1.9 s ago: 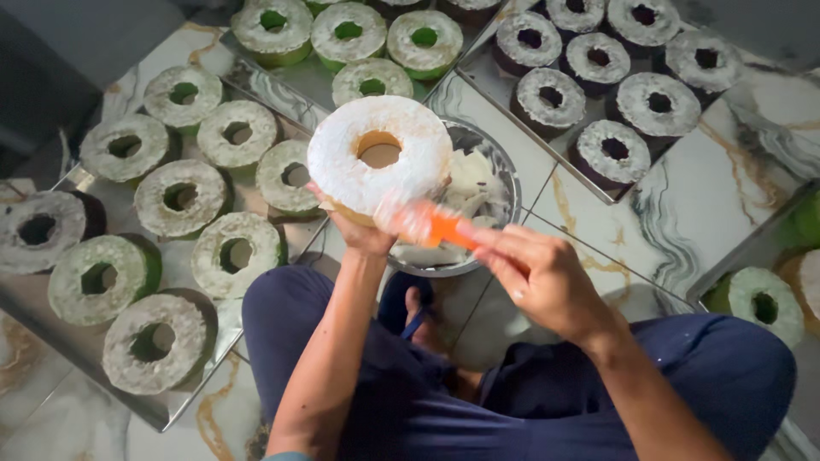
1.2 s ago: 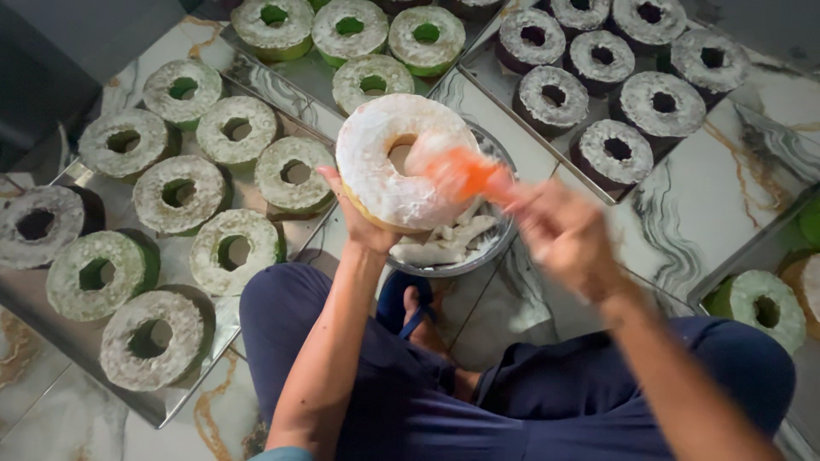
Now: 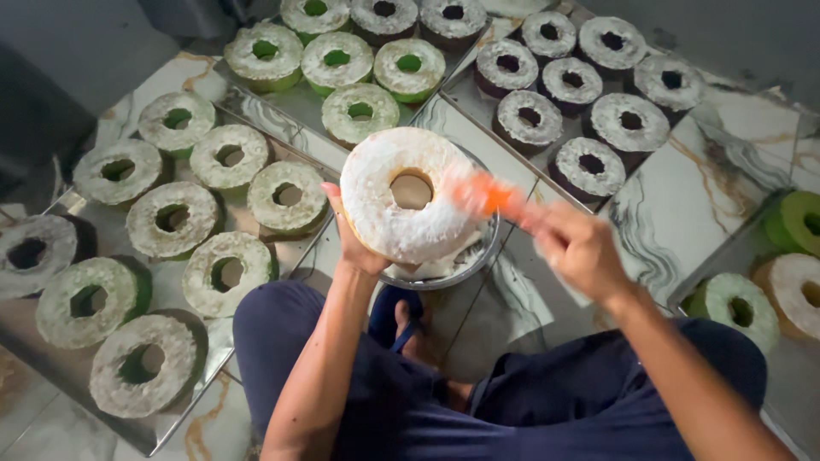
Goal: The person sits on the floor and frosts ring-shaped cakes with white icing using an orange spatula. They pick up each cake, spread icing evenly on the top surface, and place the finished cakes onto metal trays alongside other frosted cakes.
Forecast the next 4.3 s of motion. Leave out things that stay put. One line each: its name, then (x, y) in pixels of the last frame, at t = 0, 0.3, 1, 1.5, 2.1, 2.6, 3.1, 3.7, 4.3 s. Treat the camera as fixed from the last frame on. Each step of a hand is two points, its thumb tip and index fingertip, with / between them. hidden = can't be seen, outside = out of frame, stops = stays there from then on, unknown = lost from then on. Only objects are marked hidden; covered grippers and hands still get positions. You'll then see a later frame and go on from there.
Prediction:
ring cake with white icing: (410, 195) (440, 208) (470, 208) (473, 203) (462, 190) (441, 156) (554, 161) (665, 204) (755, 295)
orange spatula: (493, 197) (518, 140) (519, 204) (536, 180) (478, 253) (476, 230) (498, 230) (526, 230) (526, 230)
metal tray of assorted ring cakes: (769, 295) (769, 295) (769, 295) (769, 295) (769, 295) (769, 295) outside (816, 343) (780, 314)
left hand: (323, 184)/(384, 158) (351, 175)/(424, 159) (381, 179)/(456, 167) (386, 183)/(457, 164) (379, 184)/(440, 152) (394, 165)/(451, 134) (538, 176)/(565, 166) (643, 178)/(659, 180) (696, 228)/(736, 264)
right hand: (530, 232)/(514, 204) (550, 186)/(541, 156) (568, 235)/(563, 205) (562, 237)/(557, 205) (535, 282)/(519, 256) (489, 242)/(497, 234) (793, 446)/outside (690, 299)/(684, 318) outside/(783, 306)

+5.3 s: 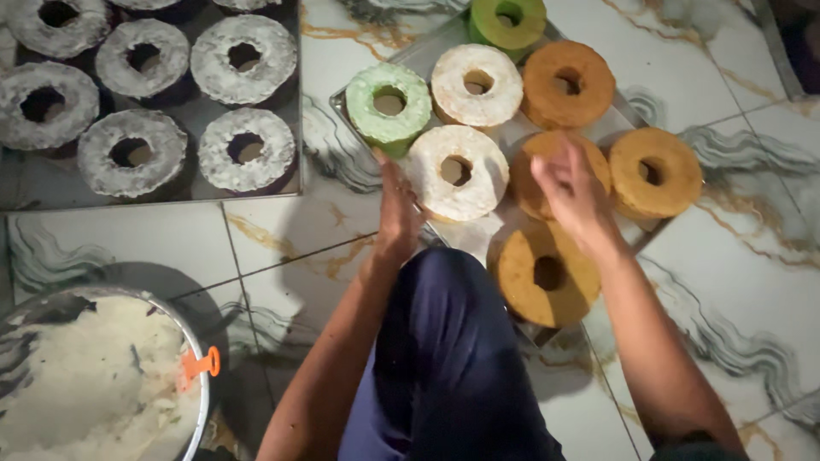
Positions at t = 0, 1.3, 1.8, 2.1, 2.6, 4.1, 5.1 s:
golden yellow ring cake: (559, 174) (522, 247) outside outside outside outside outside
orange spatula: (197, 366) (197, 366) (147, 392) (117, 407) (9, 405) outside outside
left hand: (382, 164)/(404, 158) (410, 229)/(496, 210) outside outside outside outside outside
right hand: (538, 170)/(558, 149) (511, 315)/(518, 246) outside (183, 371)/(148, 356) (58, 351)/(49, 357) outside outside

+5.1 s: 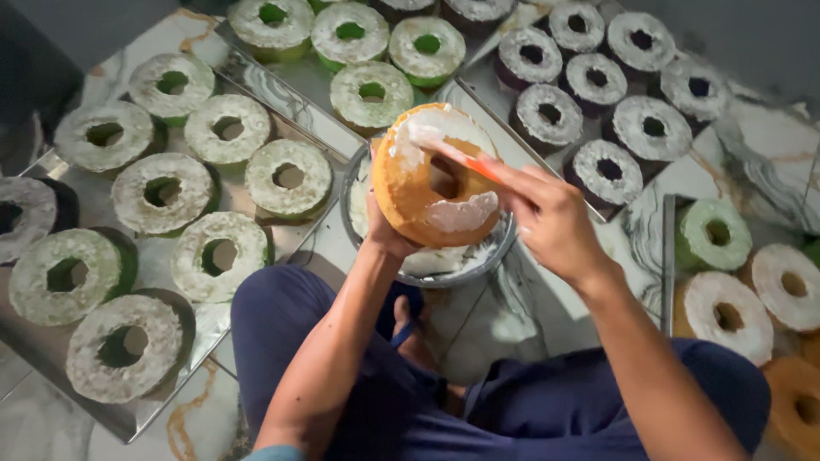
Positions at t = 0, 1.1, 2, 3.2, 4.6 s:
golden yellow ring cake: (439, 175) (421, 164) (409, 156) (407, 163) (420, 170)
orange spatula: (464, 158) (478, 178) (504, 180) (474, 186) (470, 192)
left hand: (372, 155)/(432, 149) (364, 167)/(414, 152) (335, 166)/(386, 134) (337, 165)/(397, 126) (354, 165)/(416, 153)
right hand: (509, 199)/(478, 161) (503, 224)/(500, 187) (513, 226)/(520, 191) (492, 223)/(486, 198) (504, 226)/(488, 197)

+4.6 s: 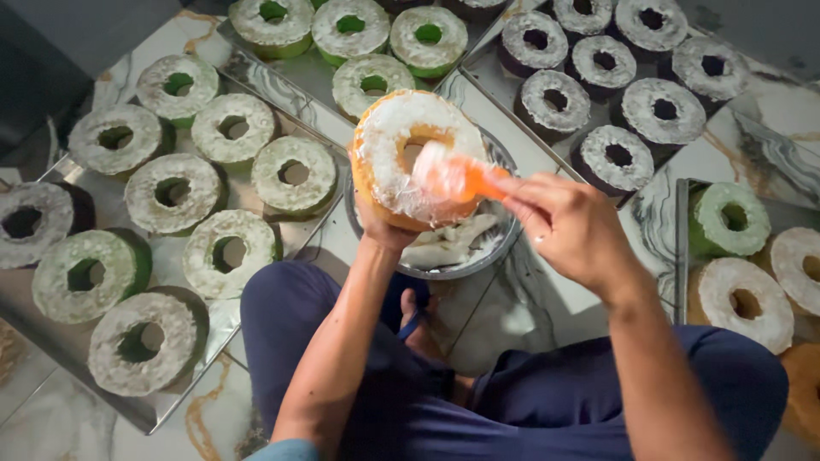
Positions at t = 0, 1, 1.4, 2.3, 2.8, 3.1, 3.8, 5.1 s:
golden yellow ring cake: (418, 159) (418, 161) (419, 154) (421, 157) (410, 155) (422, 157) (430, 162) (436, 173)
orange spatula: (466, 178) (434, 208) (444, 208) (457, 172) (479, 205) (516, 170) (500, 152) (499, 127)
left hand: (352, 157)/(413, 141) (351, 158)/(403, 137) (349, 154)/(402, 150) (354, 156)/(410, 138) (344, 156)/(396, 134) (354, 153)/(402, 134) (359, 147)/(414, 128) (370, 153)/(416, 139)
right hand: (501, 211)/(484, 182) (473, 224)/(459, 193) (477, 224)/(465, 195) (487, 221)/(474, 187) (507, 237)/(505, 206) (537, 210)/(534, 178) (528, 196)/(520, 163) (521, 169)/(517, 138)

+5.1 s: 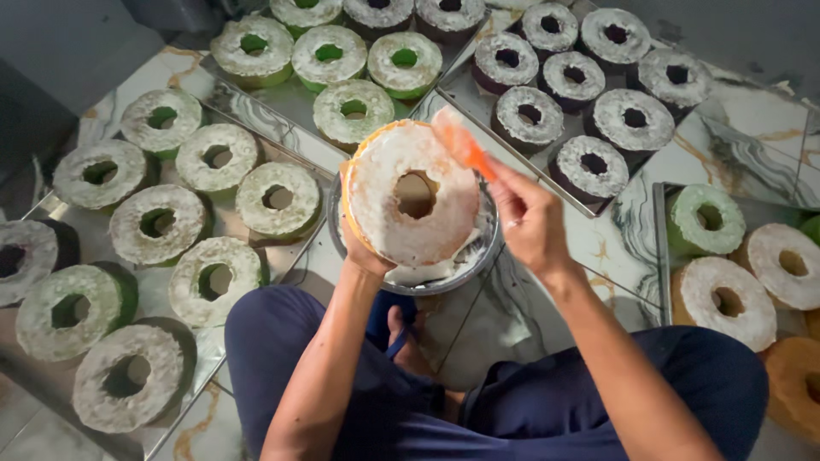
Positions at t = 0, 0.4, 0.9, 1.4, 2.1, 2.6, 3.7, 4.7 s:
golden yellow ring cake: (411, 193) (413, 197) (412, 197) (413, 200) (417, 208) (414, 213) (400, 191) (402, 193)
orange spatula: (466, 147) (432, 170) (392, 195) (445, 141) (428, 173) (504, 154) (487, 198) (457, 239)
left hand: (347, 178)/(390, 162) (350, 177)/(401, 166) (350, 181)/(401, 166) (350, 183)/(396, 168) (354, 187)/(393, 173) (351, 191)/(383, 176) (343, 193)/(373, 170) (348, 187)/(376, 164)
right hand: (490, 186)/(484, 157) (466, 188)/(453, 163) (445, 208)/(421, 179) (467, 181)/(458, 152) (462, 191)/(442, 158) (540, 167)/(517, 152) (511, 237)/(502, 204) (501, 259)/(482, 230)

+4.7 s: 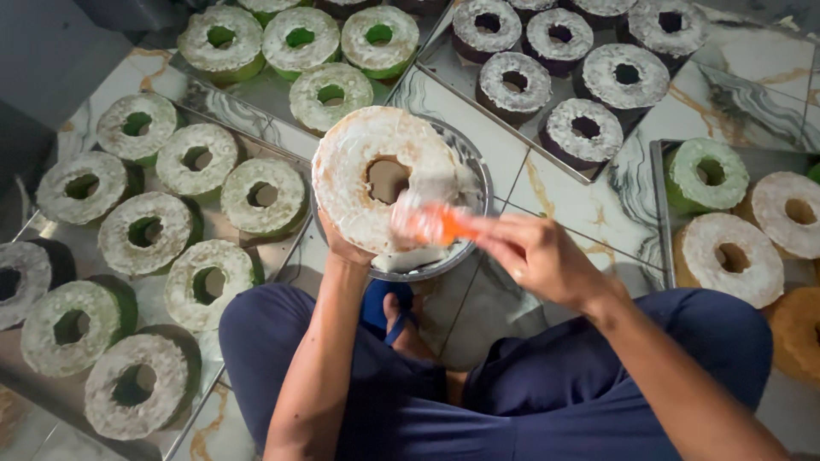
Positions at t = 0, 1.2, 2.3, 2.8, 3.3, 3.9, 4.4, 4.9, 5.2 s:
golden yellow ring cake: (384, 181) (359, 166) (376, 172) (407, 187) (420, 198) (410, 194) (400, 190) (381, 171) (358, 164)
orange spatula: (441, 223) (398, 239) (394, 234) (404, 152) (367, 175) (465, 116) (461, 151) (495, 214) (487, 226)
left hand: (328, 180)/(355, 154) (287, 184)/(328, 140) (300, 184)/(358, 149) (335, 182)/(396, 161) (347, 182)/(412, 167) (335, 191)/(383, 167) (345, 191)/(375, 167) (333, 191)/(368, 161) (306, 189)/(341, 149)
right hand: (488, 239)/(465, 211) (438, 266)/(427, 233) (437, 259)/(425, 226) (437, 182)/(422, 148) (405, 158)/(382, 154) (498, 135)/(501, 126) (493, 165)/(470, 148) (524, 250)/(508, 236) (511, 258)/(503, 234)

